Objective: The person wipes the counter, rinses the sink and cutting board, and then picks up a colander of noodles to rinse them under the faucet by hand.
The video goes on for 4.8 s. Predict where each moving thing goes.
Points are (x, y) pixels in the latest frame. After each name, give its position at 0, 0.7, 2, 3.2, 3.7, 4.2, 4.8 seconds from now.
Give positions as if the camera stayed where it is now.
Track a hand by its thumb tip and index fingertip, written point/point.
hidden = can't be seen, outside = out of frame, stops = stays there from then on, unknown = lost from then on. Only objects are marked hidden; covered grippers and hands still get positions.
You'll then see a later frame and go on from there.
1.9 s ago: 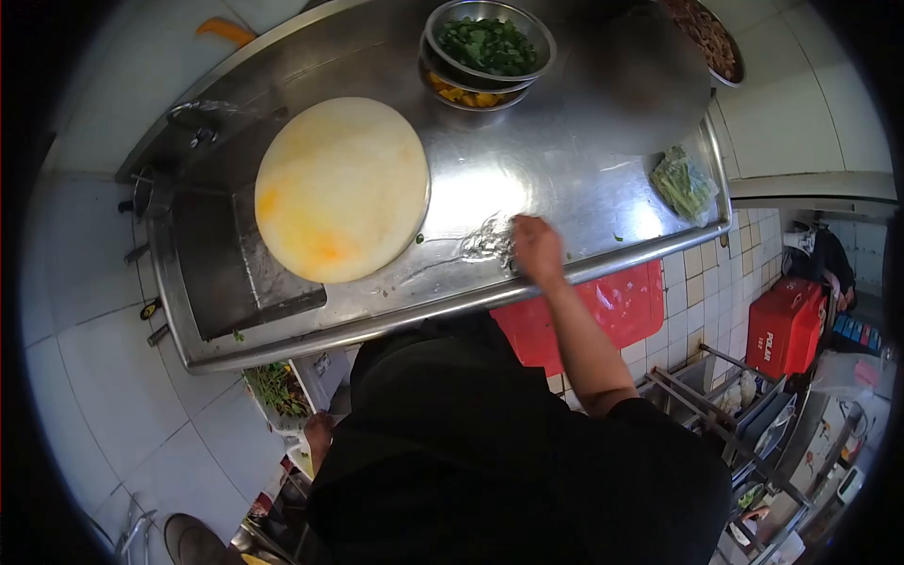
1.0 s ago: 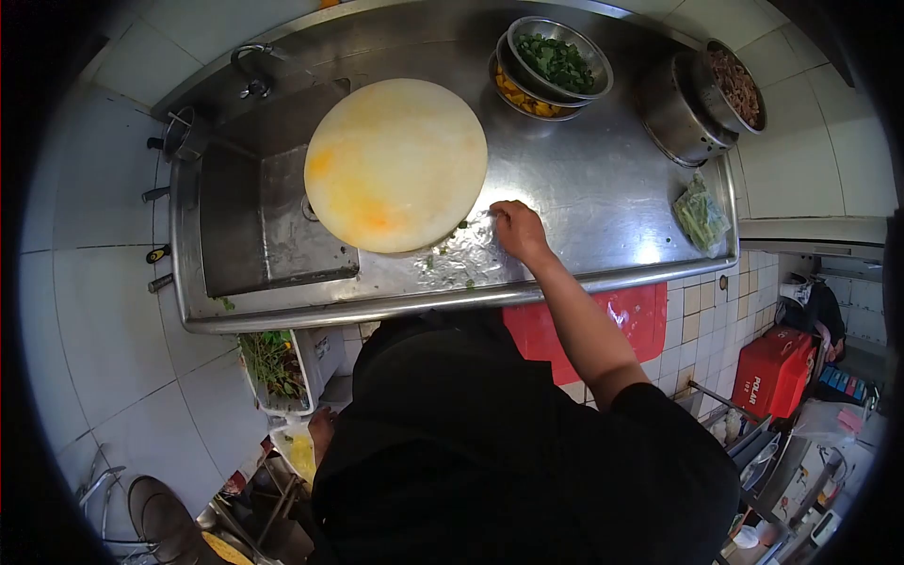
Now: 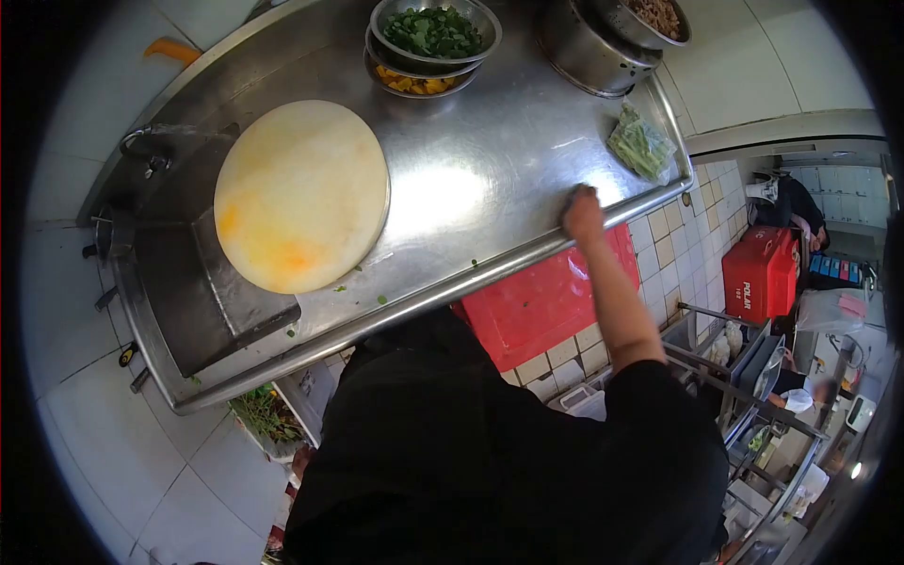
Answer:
left hand: (309, 441)/(314, 443) (320, 444)/(325, 445) (159, 121)/(165, 118) (123, 359)/(128, 345) (149, 437)/(151, 425) (183, 464)/(185, 456) (167, 427)/(172, 421)
right hand: (577, 204)/(581, 193) (436, 282)/(440, 279) (426, 258)/(425, 245) (503, 265)/(505, 256) (403, 126)/(408, 101) (395, 99)/(404, 74) (459, 102)/(466, 90)

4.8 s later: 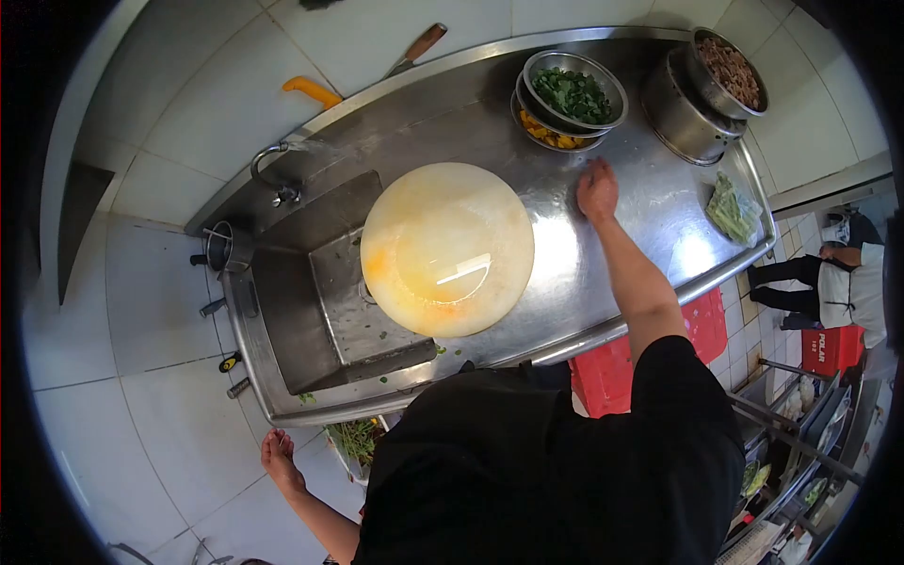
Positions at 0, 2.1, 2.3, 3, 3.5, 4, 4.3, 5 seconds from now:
left hand: (271, 436)/(276, 430) (307, 469)/(311, 469) (300, 439)/(306, 438) (316, 429)/(319, 426) (298, 429)/(302, 426) (302, 402)/(300, 403) (324, 376)/(325, 370) (316, 355)/(297, 352)
right hand: (586, 173)/(591, 162) (589, 233)/(593, 205) (569, 267)/(575, 239) (519, 353)/(512, 342) (373, 386)/(366, 381) (430, 363)/(432, 354) (438, 364)/(439, 358) (465, 351)/(464, 346)

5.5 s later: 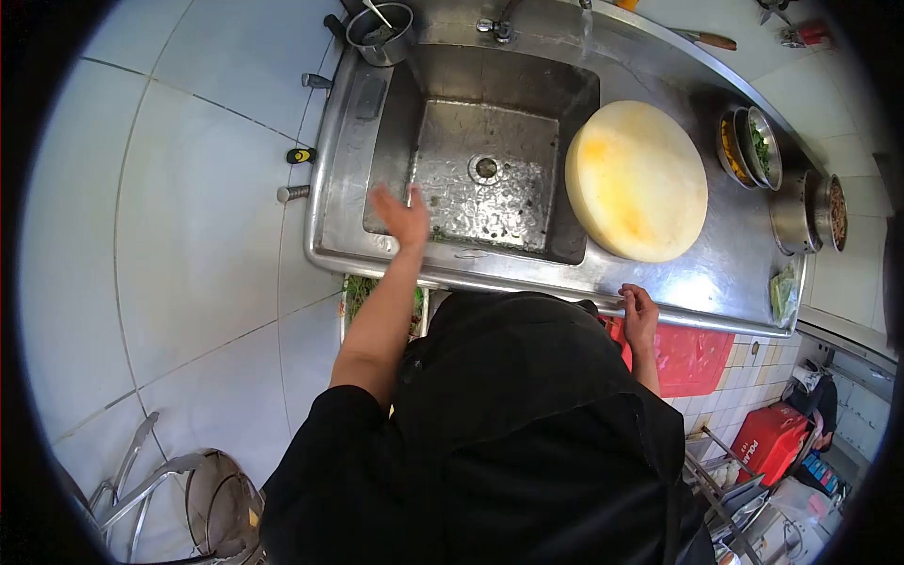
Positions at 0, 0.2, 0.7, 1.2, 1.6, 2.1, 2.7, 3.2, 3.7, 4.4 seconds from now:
left hand: (407, 191)/(373, 193) (389, 196)/(370, 194) (410, 247)/(401, 242) (461, 263)/(467, 248) (332, 204)/(332, 202) (396, 204)/(391, 196) (453, 213)/(456, 209) (418, 193)/(419, 194) (564, 164)/(552, 155) (560, 140)/(568, 146)
right hand: (630, 292)/(626, 288) (639, 295)/(635, 289) (638, 289)/(634, 284) (635, 288)/(631, 282) (646, 297)/(643, 292) (646, 286)/(640, 281) (651, 303)/(649, 298) (716, 305)/(714, 301) (690, 208)/(708, 197) (631, 170)/(633, 153)

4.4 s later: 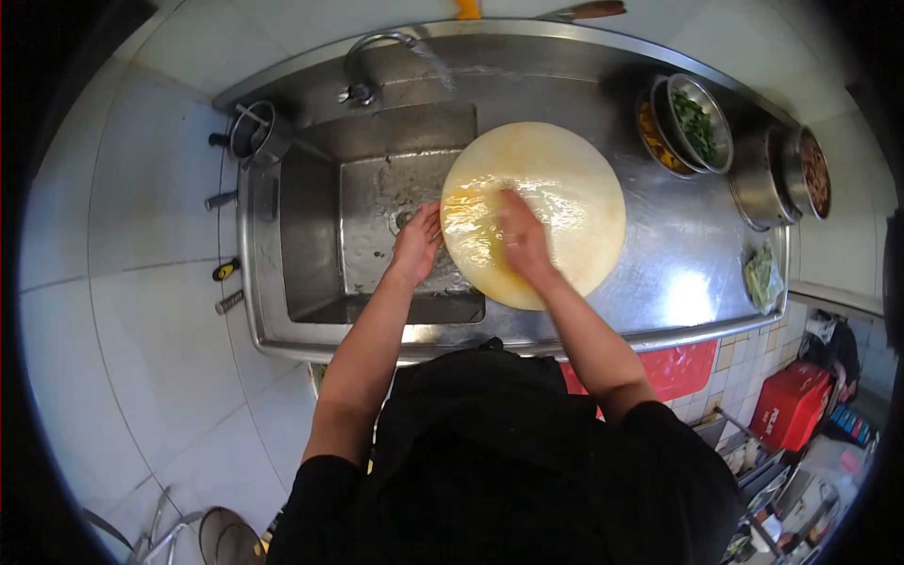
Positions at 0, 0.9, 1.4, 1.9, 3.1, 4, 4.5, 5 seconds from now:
curved chrome faucet spout: (363, 42) (360, 48) (320, 63) (312, 76) (350, 84) (359, 64) stops
round white cutting board: (534, 215) (549, 215) (556, 181) stops
left hand: (426, 204)/(444, 201) (378, 35)/(407, 40) (303, 64)/(311, 92) (286, 89)/(291, 117) (339, 63)/(355, 75) (295, 237)/(292, 237) (285, 269)/(275, 253) (285, 267)/(276, 251)
right hand: (505, 216)/(509, 194) (562, 207)/(600, 183) (566, 176)/(600, 149) unknown

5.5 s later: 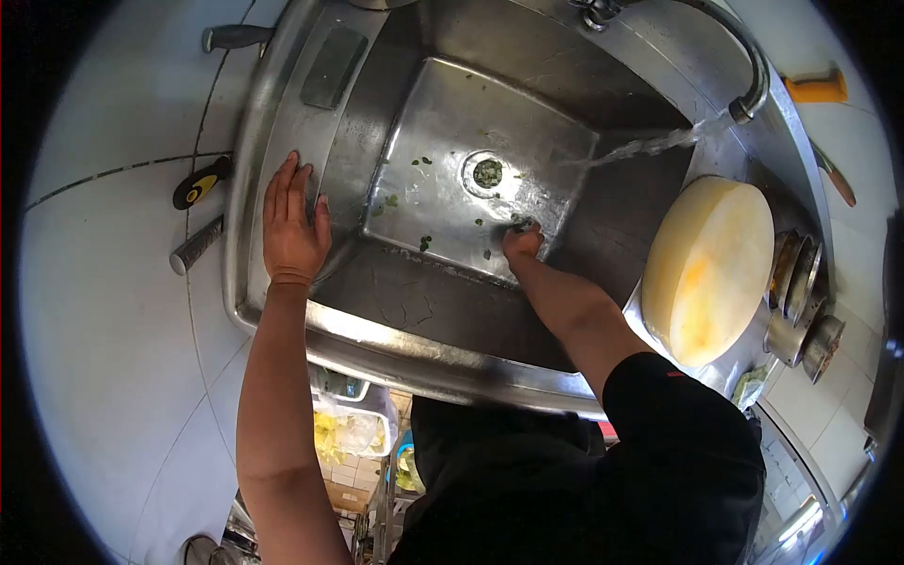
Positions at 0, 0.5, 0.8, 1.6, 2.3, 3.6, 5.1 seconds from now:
right hand: (512, 228)/(527, 222) (510, 191)/(505, 187) (504, 191)/(506, 187) (583, 152)/(584, 153) (449, 281)/(454, 278) (534, 213)/(533, 209) (598, 159)/(593, 165)

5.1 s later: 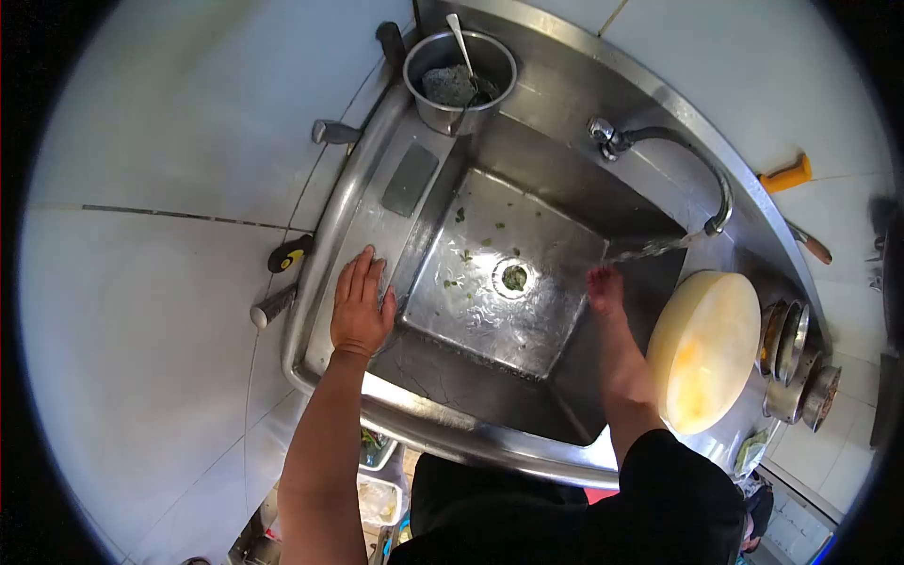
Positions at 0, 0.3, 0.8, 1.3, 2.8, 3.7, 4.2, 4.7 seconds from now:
gray scouring pad: (448, 86) (448, 86) (448, 86) (452, 81) (501, 349) (456, 347) (478, 353) (527, 364)
right hand: (608, 264)/(603, 270) (560, 197)/(553, 198) (480, 81)/(480, 82) (486, 84)/(488, 74) (507, 330)/(490, 332) (465, 355)/(460, 356) (479, 361)/(478, 361) (533, 381)/(535, 380)

